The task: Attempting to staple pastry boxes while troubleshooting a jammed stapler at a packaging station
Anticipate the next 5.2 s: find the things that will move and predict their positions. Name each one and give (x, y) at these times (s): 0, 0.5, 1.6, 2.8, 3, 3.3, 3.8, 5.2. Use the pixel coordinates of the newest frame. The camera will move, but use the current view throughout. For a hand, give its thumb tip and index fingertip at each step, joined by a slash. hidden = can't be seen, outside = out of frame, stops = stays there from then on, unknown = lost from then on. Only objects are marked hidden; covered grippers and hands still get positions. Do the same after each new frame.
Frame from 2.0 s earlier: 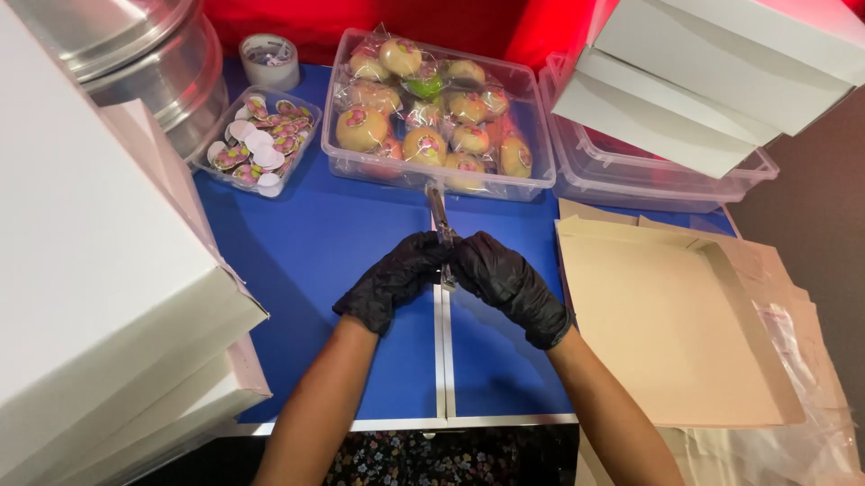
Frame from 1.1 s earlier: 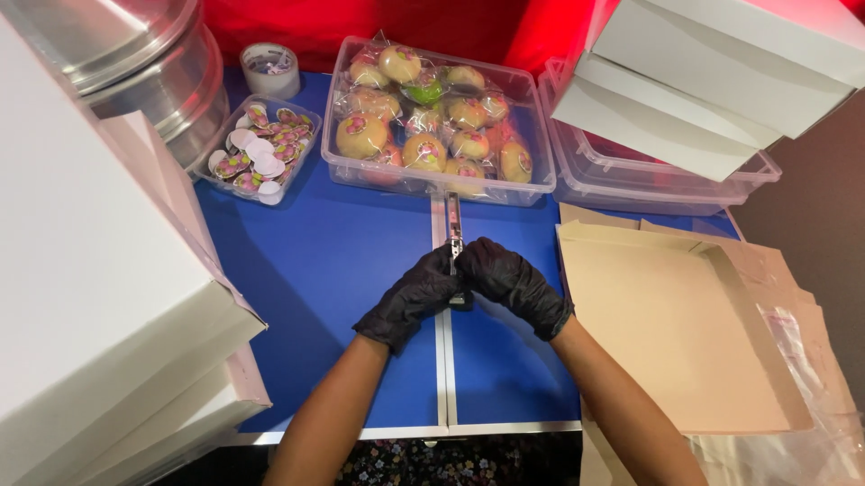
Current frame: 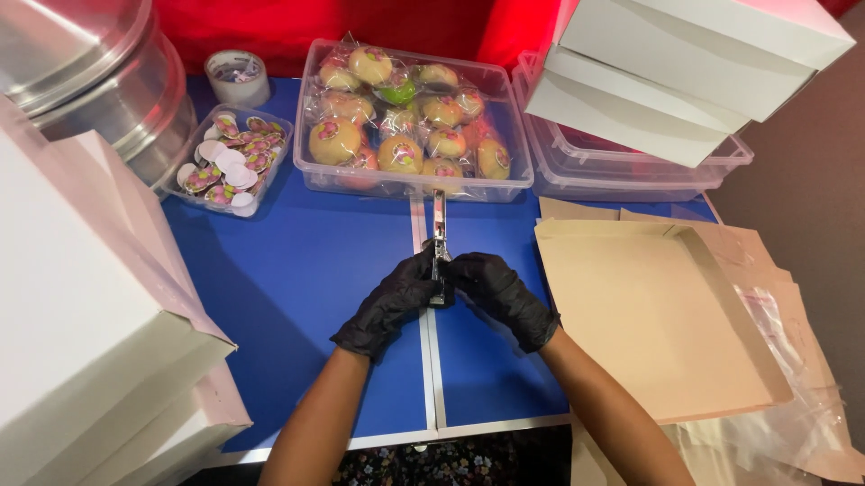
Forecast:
metal stapler: (439, 247) (442, 244) (443, 249) (463, 256) (460, 254) (446, 241) (443, 234) (449, 248)
left hand: (469, 274)/(460, 242) (461, 278)/(462, 253) (461, 295)/(457, 261) (470, 305)/(469, 274) (468, 275)/(472, 256) (460, 266)/(464, 245) (453, 245)/(454, 242) (468, 269)/(462, 264)
right hand: (446, 286)/(438, 276) (447, 282)/(446, 268) (445, 289)/(445, 274) (471, 297)/(463, 272) (473, 302)/(465, 274) (445, 296)/(443, 274) (445, 291)/(448, 276) (469, 270)/(472, 250)

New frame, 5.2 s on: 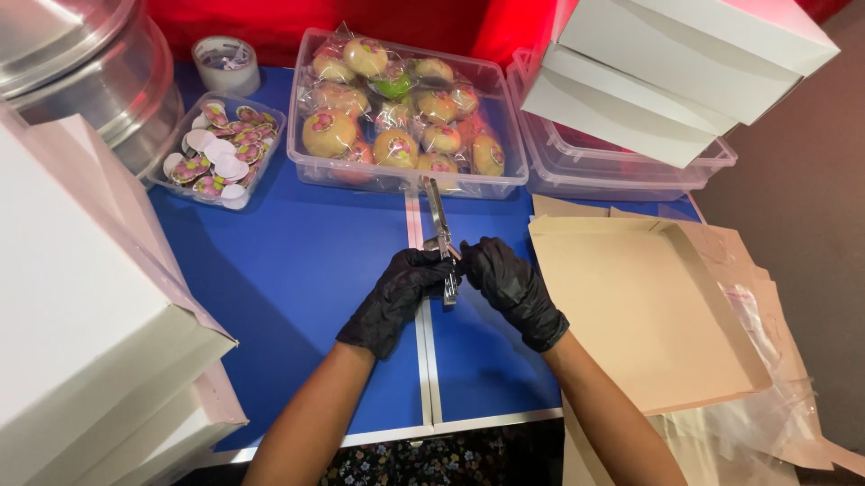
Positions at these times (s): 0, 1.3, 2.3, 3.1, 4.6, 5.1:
metal stapler: (443, 243) (448, 244) (400, 226) (381, 227) (368, 223) (368, 223)
small staple box: (431, 244) (431, 244) (454, 248) (454, 244) (429, 262) (424, 246)
left hand: (462, 264)/(455, 259) (455, 262)/(456, 246) (424, 256)/(403, 224) (389, 226)/(377, 207) (437, 252)/(438, 212) (432, 248)/(425, 209)
right hand: (463, 265)/(466, 245) (460, 233)/(465, 219) (454, 266)/(465, 225) (449, 259)/(458, 236) (443, 264)/(451, 224) (412, 281)/(427, 248)

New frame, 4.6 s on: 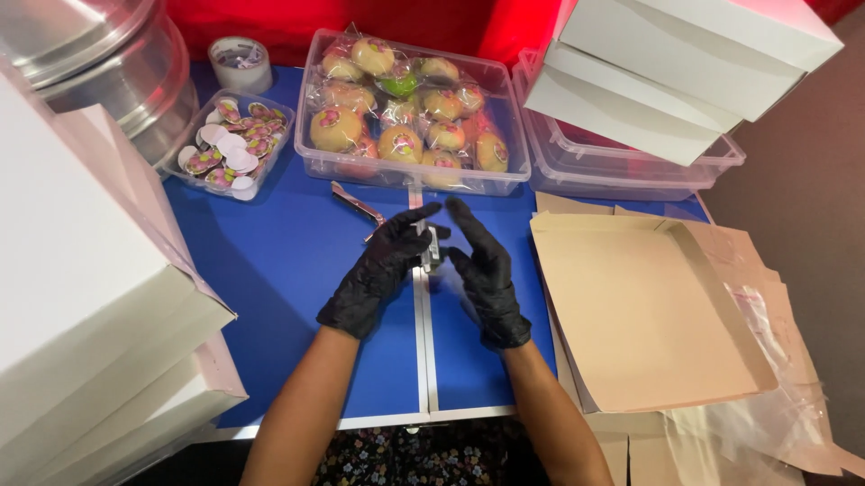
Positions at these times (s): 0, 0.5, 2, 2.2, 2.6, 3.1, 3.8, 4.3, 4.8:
small staple box: (431, 250) (427, 234) (425, 229) (426, 230) (421, 230) (423, 235) (434, 230) (428, 231) (427, 232)
left hand: (439, 240)/(441, 202) (435, 237)/(429, 198) (426, 226)/(423, 194) (418, 220)/(418, 198) (408, 215)/(414, 205) (416, 217)/(423, 213) (438, 238)/(428, 203) (439, 234)/(431, 201) (414, 218)/(415, 202)
right hand: (444, 250)/(452, 211) (415, 268)/(431, 236) (428, 260)/(430, 242) (468, 261)/(440, 238) (435, 252)/(443, 243) (435, 252)/(444, 242) (445, 243)/(446, 242) (432, 253)/(429, 230) (440, 243)/(447, 240)

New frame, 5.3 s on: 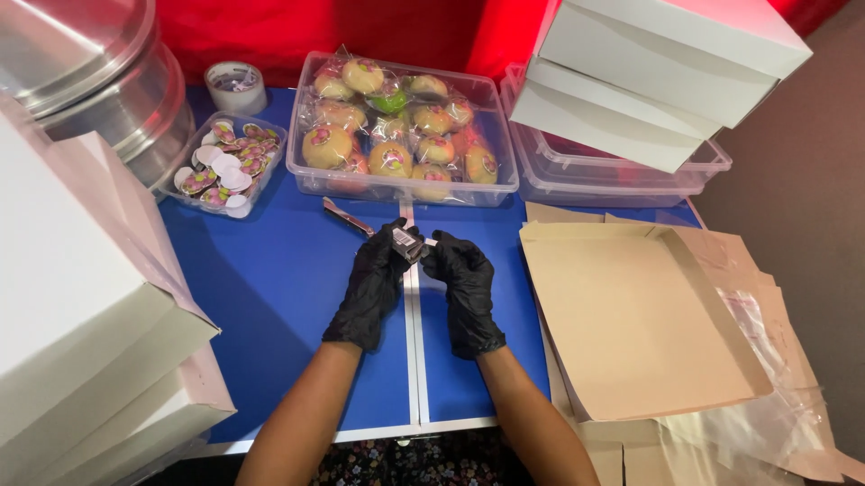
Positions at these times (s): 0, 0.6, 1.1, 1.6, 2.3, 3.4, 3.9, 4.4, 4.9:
small staple box: (408, 244) (399, 235) (262, 169) (295, 216) (283, 198) (282, 181) stops
strip of staples: (430, 242) (444, 230) (432, 238) (420, 245) (415, 250) (438, 239) stops
left hand: (393, 228)/(402, 219) (388, 226)/(392, 212) (242, 182)/(241, 168) (291, 202)/(282, 189) (284, 222)/(282, 207) (347, 221)/(337, 217) (348, 232)/(354, 235) (369, 244)/(378, 230) (373, 236)/(380, 224)
right hand: (440, 245)/(443, 243) (450, 232)/(451, 231) (439, 238)/(444, 238) (425, 245)/(436, 244) (424, 250)/(430, 244) (443, 234)/(443, 222) (395, 255)/(397, 243) (392, 258)/(389, 243) (464, 223)/(456, 210)

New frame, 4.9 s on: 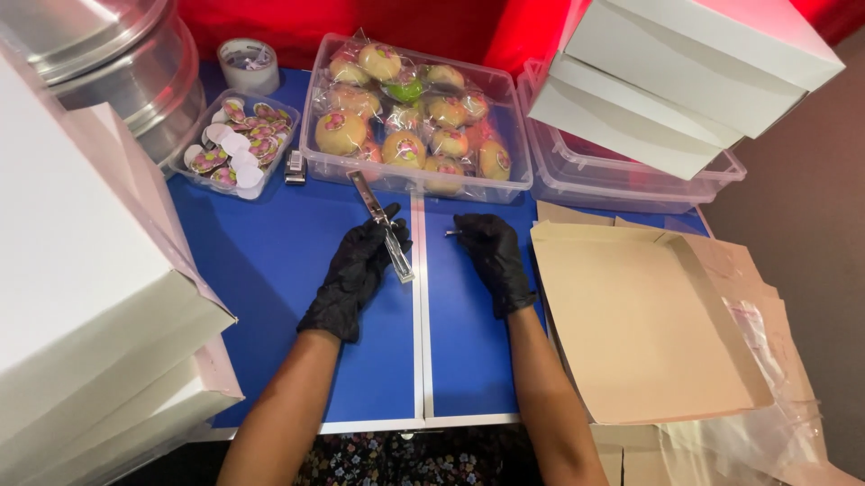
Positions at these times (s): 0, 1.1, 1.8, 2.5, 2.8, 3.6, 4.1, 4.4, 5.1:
strip of staples: (451, 232) hidden (408, 229) (412, 237) (422, 239) (443, 245) (452, 235) (451, 236) (438, 266)
left hand: (387, 227)/(394, 215) (398, 222)/(398, 202) (409, 226)/(406, 207) (392, 224)/(395, 202) (399, 222)/(395, 201) (379, 217)/(380, 202) (387, 221)/(392, 207) stops
right hand: (482, 220)/(473, 205) (402, 239)/(414, 224) (397, 240)/(410, 228) (415, 238)/(427, 227) (396, 255)/(406, 241) (447, 236)/(451, 228) (449, 240)/(441, 224) (448, 239)/(448, 229) (435, 256)/(436, 251)

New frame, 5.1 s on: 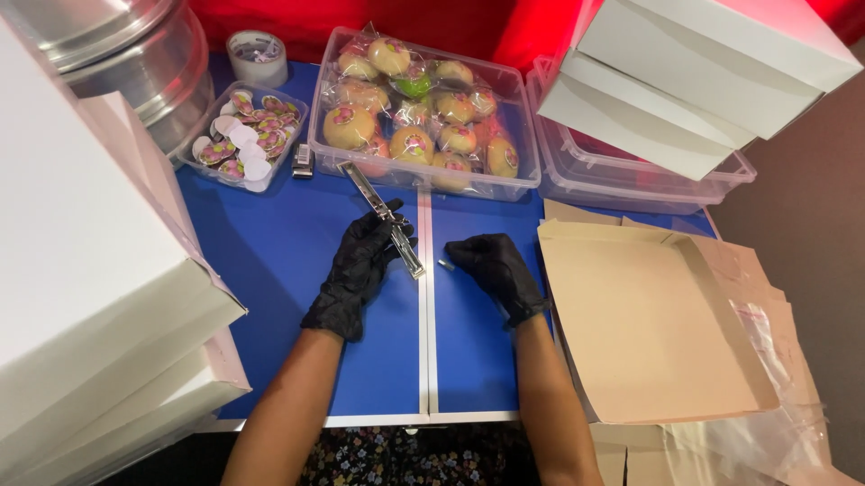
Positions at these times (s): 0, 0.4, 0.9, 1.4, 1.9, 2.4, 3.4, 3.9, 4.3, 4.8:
strip of staples: (445, 263) (440, 257) (439, 248) (434, 261) (430, 263) (426, 264) (446, 258) (444, 257) (419, 230) (418, 229)
left hand: (395, 222)/(399, 203) (394, 221)/(398, 204) (394, 219)/(399, 202) (391, 219)/(396, 205) (391, 219)/(395, 204) (391, 218)/(396, 203) (392, 218)/(396, 203) (399, 219)/(402, 203) (413, 231)/(408, 213) (414, 233)/(407, 215)
right hand: (442, 253)/(443, 248) (431, 265)/(440, 255) (440, 250)/(438, 242) (439, 252)/(441, 250) (433, 253)/(442, 255) (423, 268)/(433, 262) (447, 257)/(444, 238) (440, 260)/(451, 251) (406, 250)/(416, 243) (411, 245)/(424, 238)

